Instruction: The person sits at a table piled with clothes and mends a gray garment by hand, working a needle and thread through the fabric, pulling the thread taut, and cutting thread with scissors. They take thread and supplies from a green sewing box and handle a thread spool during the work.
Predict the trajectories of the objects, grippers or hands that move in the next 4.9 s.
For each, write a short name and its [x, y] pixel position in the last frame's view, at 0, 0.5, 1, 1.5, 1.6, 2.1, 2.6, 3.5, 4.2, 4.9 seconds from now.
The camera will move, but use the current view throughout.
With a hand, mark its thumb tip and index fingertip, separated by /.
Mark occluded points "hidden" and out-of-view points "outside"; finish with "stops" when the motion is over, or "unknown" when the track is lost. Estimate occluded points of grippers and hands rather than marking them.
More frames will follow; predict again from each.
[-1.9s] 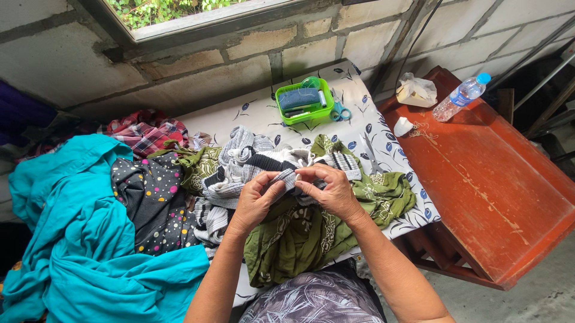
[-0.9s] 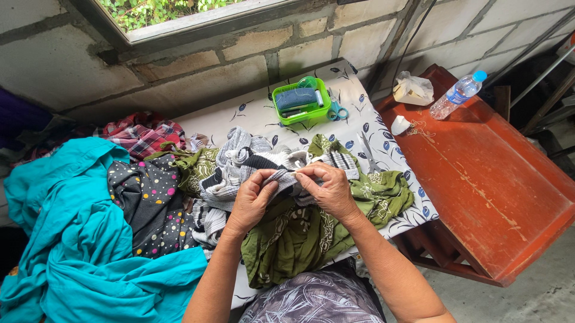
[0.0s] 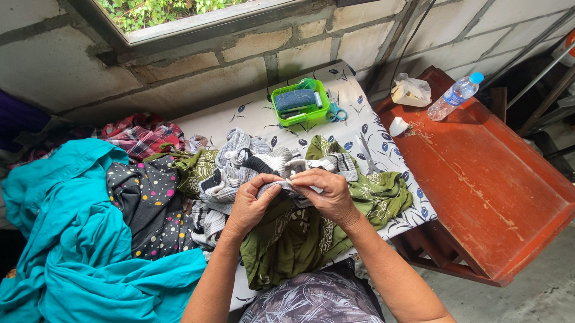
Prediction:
left hand: [279, 187]/[281, 183] [280, 187]/[282, 182] [267, 181]/[268, 171] [274, 144]/[270, 134] [272, 138]/[269, 130] [272, 129]/[263, 121] [273, 135]/[265, 127] [279, 155]/[277, 148] [290, 162]/[290, 160] [282, 147]/[282, 147]
right hand: [296, 187]/[295, 180] [294, 185]/[296, 181] [303, 181]/[305, 178] [317, 143]/[317, 139] [313, 132]/[314, 129] [287, 112]/[289, 108] [289, 109]/[290, 107] [302, 148]/[300, 142] [298, 169]/[297, 166] [302, 164]/[301, 159]

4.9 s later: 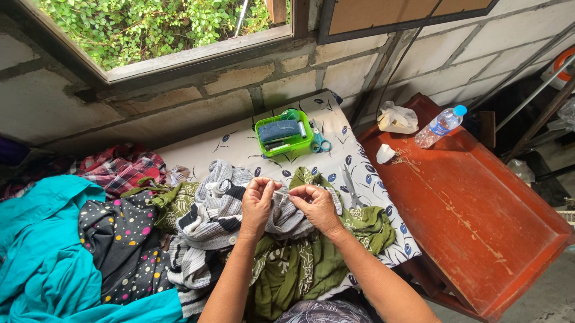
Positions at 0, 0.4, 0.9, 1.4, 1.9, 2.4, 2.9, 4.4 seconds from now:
green thread spool: [279, 148] [279, 148] [285, 144] [291, 140] [296, 137] [303, 136] hidden hidden
left hand: [271, 182]/[272, 182] [278, 172]/[277, 170] [274, 170]/[272, 167] [272, 174]/[269, 171] [272, 171]/[270, 167] [270, 171]/[267, 167] [268, 172]/[264, 169] [268, 175]/[264, 172]
right hand: [291, 198]/[291, 194] [311, 165]/[313, 160] [299, 151]/[300, 148] [282, 157]/[289, 160] [302, 143]/[308, 141] [303, 143]/[304, 135] [289, 153]/[282, 154] [287, 157]/[285, 159]

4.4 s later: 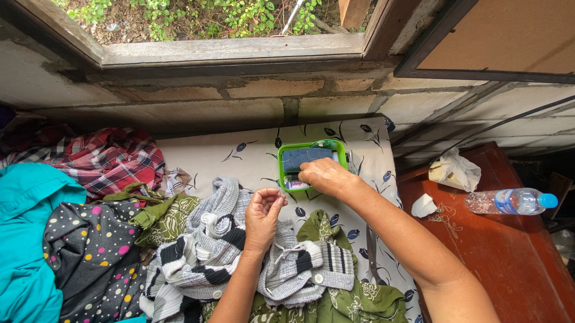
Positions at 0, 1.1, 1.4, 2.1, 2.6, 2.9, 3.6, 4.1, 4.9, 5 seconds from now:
white thread spool with red tip: [298, 183] [299, 213] [294, 212] [266, 217] [258, 230] [247, 234] [255, 240] [282, 238] [303, 177] [308, 180]
left hand: [281, 199]/[277, 193] [291, 211]/[288, 200] [292, 215]/[287, 205] [266, 223]/[264, 218] [258, 232]/[257, 226] [248, 238]/[248, 232] [252, 244]/[251, 237] [276, 239]/[271, 230] [295, 177]/[291, 168] [293, 175]/[291, 166]
right hand: [309, 180]/[306, 181] [307, 195]/[308, 187] [302, 198]/[303, 190] [282, 219]/[278, 213] [273, 241]/[271, 215] [272, 231]/[271, 228] [311, 230]/[310, 228] [349, 223]/[348, 223] [352, 192]/[351, 194] [349, 192]/[349, 194]

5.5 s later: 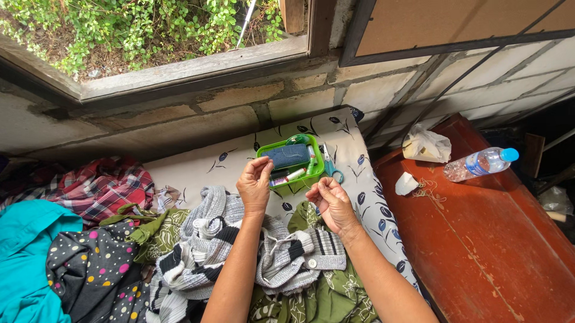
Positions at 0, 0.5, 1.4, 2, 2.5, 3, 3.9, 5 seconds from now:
black-handled scissors: hidden hidden hidden hidden hidden [360, 235] [344, 216] [322, 218]
left hand: [270, 162]/[268, 156] [276, 162]/[276, 160] [310, 200]/[311, 181] [327, 214]/[322, 192] [322, 207]/[319, 205] [324, 211]/[321, 208] [310, 201]/[310, 201] [300, 193]/[300, 196]
right hand: [321, 183]/[321, 184] [324, 184]/[323, 185] [329, 195]/[330, 192] [336, 205]/[338, 205] [345, 204]/[347, 203] [353, 241]/[368, 234] [343, 221]/[346, 214] [360, 229]/[360, 223]

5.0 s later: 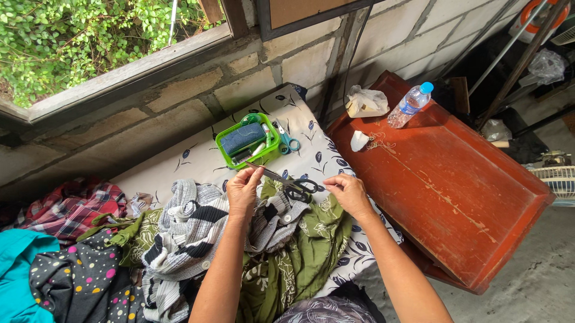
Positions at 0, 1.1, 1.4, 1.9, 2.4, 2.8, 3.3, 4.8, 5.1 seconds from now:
black-handled scissors: [287, 182] [292, 160] [295, 169] [292, 178] [315, 159] [297, 187] [281, 180] [272, 180] [274, 180]
left hand: [263, 165]/[264, 168] [277, 186]/[275, 182] [278, 190]/[275, 187] [281, 192]/[279, 188] [262, 175]/[254, 159] [264, 175]/[256, 159] [266, 175]/[264, 164] [265, 176]/[267, 175] [267, 177]/[269, 175]
right hand: [325, 185]/[324, 181] [303, 171]/[301, 167] [301, 168]/[312, 144] [297, 169]/[296, 156] [317, 159]/[315, 148] [298, 187]/[283, 175] [286, 182]/[278, 170] [278, 184]/[272, 172] [280, 183]/[274, 173]

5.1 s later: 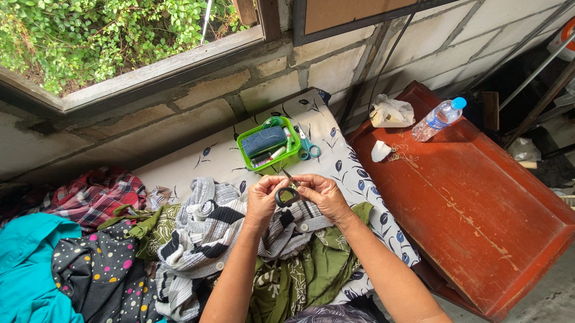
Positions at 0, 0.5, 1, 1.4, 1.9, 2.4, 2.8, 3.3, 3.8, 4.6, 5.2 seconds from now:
black-handled scissors: [292, 186] [299, 183] [286, 184] [309, 171] [287, 186] [303, 172] [287, 186] [289, 184] [302, 180] [297, 175] [291, 185]
right hand: [299, 189]/[293, 179] [305, 190]/[301, 170] [295, 191]/[289, 177] [313, 177]/[308, 164] [295, 192]/[289, 175] [308, 177]/[305, 164] [296, 193]/[289, 176] [298, 188]/[292, 177] [310, 187]/[304, 168] [305, 181]/[299, 168] [297, 191]/[291, 177]

